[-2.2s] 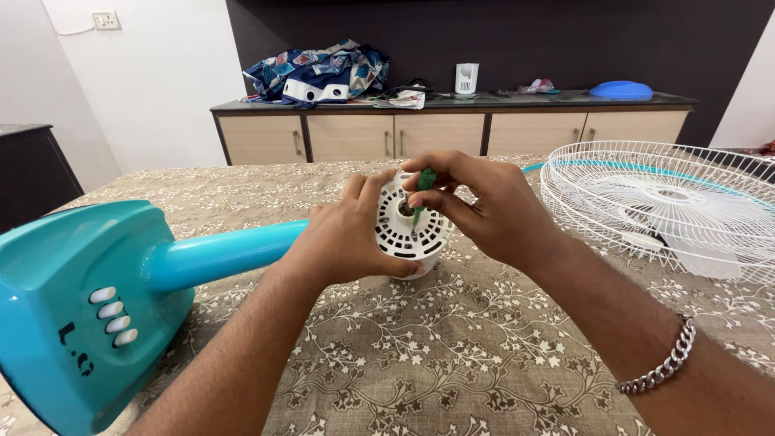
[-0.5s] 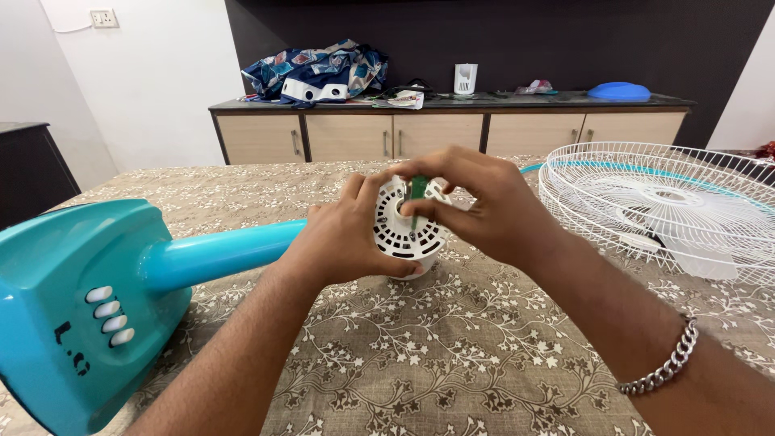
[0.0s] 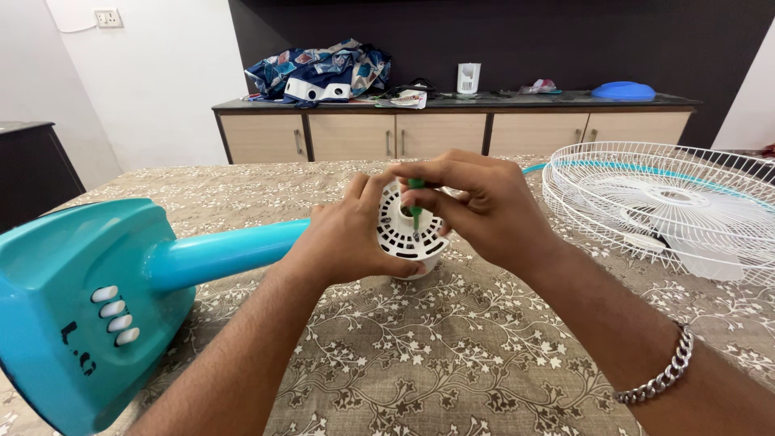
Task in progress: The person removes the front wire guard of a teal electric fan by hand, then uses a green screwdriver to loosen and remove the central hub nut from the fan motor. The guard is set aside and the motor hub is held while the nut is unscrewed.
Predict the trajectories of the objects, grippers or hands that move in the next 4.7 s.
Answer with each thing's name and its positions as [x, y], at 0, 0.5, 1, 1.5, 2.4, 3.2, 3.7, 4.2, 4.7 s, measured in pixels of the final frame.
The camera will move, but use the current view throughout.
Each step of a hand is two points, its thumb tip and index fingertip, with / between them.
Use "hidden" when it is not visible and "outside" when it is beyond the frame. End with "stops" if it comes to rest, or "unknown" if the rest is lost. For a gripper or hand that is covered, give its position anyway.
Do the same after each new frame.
right hand: [414, 202]/[399, 172] [412, 205]/[399, 169] [419, 207]/[415, 173] [413, 213]/[410, 180] [423, 204]/[409, 176] [420, 217]/[402, 187] [425, 206]/[406, 174] [421, 217]/[398, 182] [421, 211]/[403, 175]

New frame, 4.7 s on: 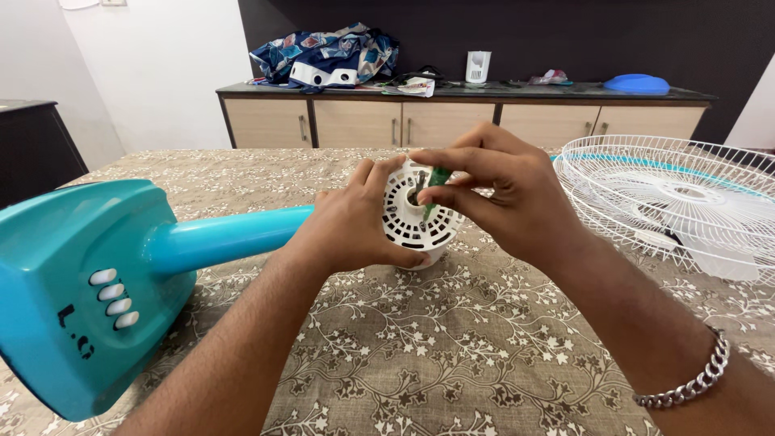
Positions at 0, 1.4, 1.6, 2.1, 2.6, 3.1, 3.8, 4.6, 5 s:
green screwdriver: [434, 189] [422, 201] [430, 197] [435, 193] [432, 196] [423, 193] stops
right hand: [431, 197]/[414, 159] [421, 205]/[401, 180] [419, 207]/[414, 176] [429, 201]/[424, 169] [422, 206]/[408, 175] [426, 195]/[412, 161] [416, 202]/[408, 173] [428, 191]/[416, 163] [415, 202]/[408, 172]

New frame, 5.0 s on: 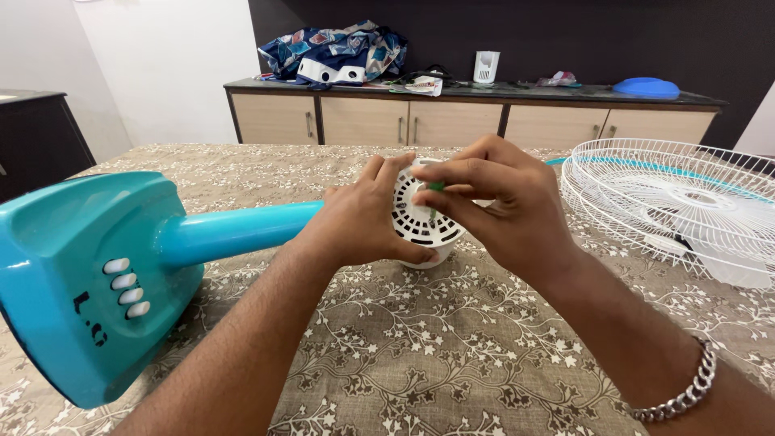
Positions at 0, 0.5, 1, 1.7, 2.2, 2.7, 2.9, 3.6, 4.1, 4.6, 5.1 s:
green screwdriver: [435, 194] [445, 186] [453, 180] [426, 183] [437, 178] [444, 174] [443, 183] stops
left hand: [430, 263]/[404, 157] [432, 265]/[405, 155] [443, 258]/[405, 151] stops
right hand: [426, 199]/[419, 169] [439, 183]/[433, 151] [445, 174]/[440, 140] [424, 190]/[408, 154] [432, 174]/[423, 143] [441, 172]/[433, 142] [440, 179]/[427, 151] [437, 178]/[433, 148] [434, 184]/[427, 144] [425, 192]/[417, 156] [435, 183]/[424, 153]

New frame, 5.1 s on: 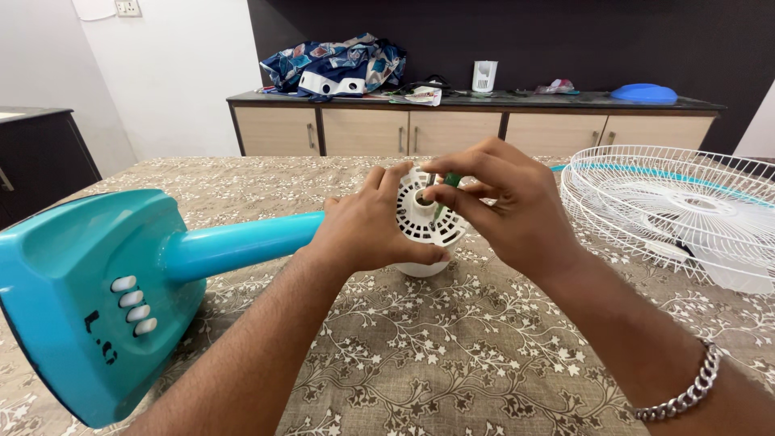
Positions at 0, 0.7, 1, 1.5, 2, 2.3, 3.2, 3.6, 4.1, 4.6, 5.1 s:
green screwdriver: [446, 194] [442, 192] [444, 196] [448, 196] [445, 198] [447, 201] [446, 196] [432, 199] [482, 127] [444, 151] [437, 152]
right hand: [435, 196]/[424, 167] [436, 199]/[424, 153] [429, 208]/[420, 164] [441, 196]/[435, 155] [432, 201]/[425, 174] [447, 212]/[447, 156] [431, 206]/[418, 164] [439, 206]/[415, 159] [495, 125]/[499, 88] [450, 151]/[442, 109] [444, 158]/[430, 123]

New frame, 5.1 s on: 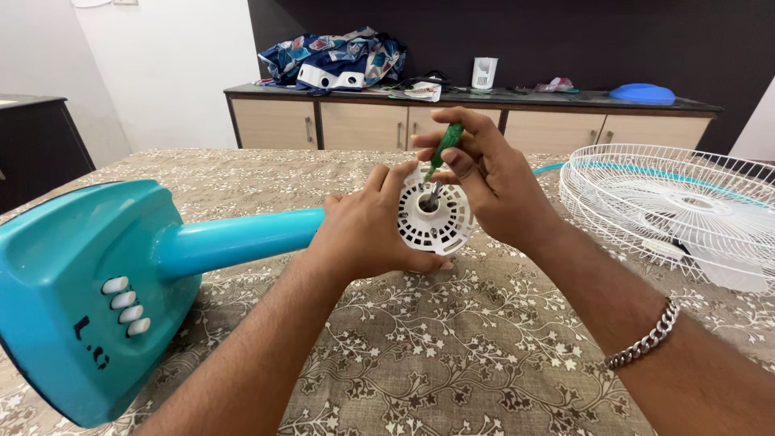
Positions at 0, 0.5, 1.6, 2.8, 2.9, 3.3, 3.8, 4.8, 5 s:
green screwdriver: [443, 149] [433, 165] [435, 147] [430, 153] [431, 150] [436, 144] stops
right hand: [450, 155]/[437, 118] [432, 169]/[423, 144] [431, 144]/[414, 100] [422, 145]/[410, 120] [422, 141]/[410, 117] [434, 131]/[422, 101] [441, 126]/[434, 102] [442, 130]/[437, 109] [442, 130]/[436, 110]

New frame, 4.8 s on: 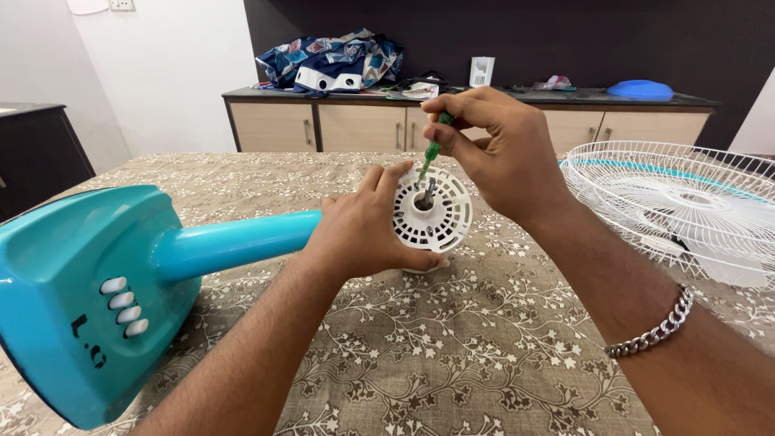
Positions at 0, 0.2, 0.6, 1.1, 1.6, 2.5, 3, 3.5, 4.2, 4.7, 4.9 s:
green screwdriver: [434, 147] [433, 147] [434, 146] [434, 146] [424, 154] [416, 144] [420, 166] [428, 155] [410, 160] [424, 148] [428, 131]
left hand: [439, 274]/[405, 164] [438, 273]/[404, 164] [439, 273]/[403, 163] [438, 272]/[404, 163] [437, 271]/[402, 164] [437, 271]/[400, 164] [435, 272]/[398, 162] [435, 276]/[398, 167] [435, 273]/[397, 165] [436, 268]/[395, 164] [439, 263]/[388, 165]
right hand: [434, 130]/[428, 109] [434, 130]/[428, 110] [434, 130]/[427, 109] [432, 130]/[427, 112] [412, 142]/[410, 119] [399, 138]/[393, 109] [427, 153]/[454, 159] [426, 171]/[424, 163] [403, 171]/[389, 160] [407, 164]/[404, 115] [421, 142]/[420, 112]

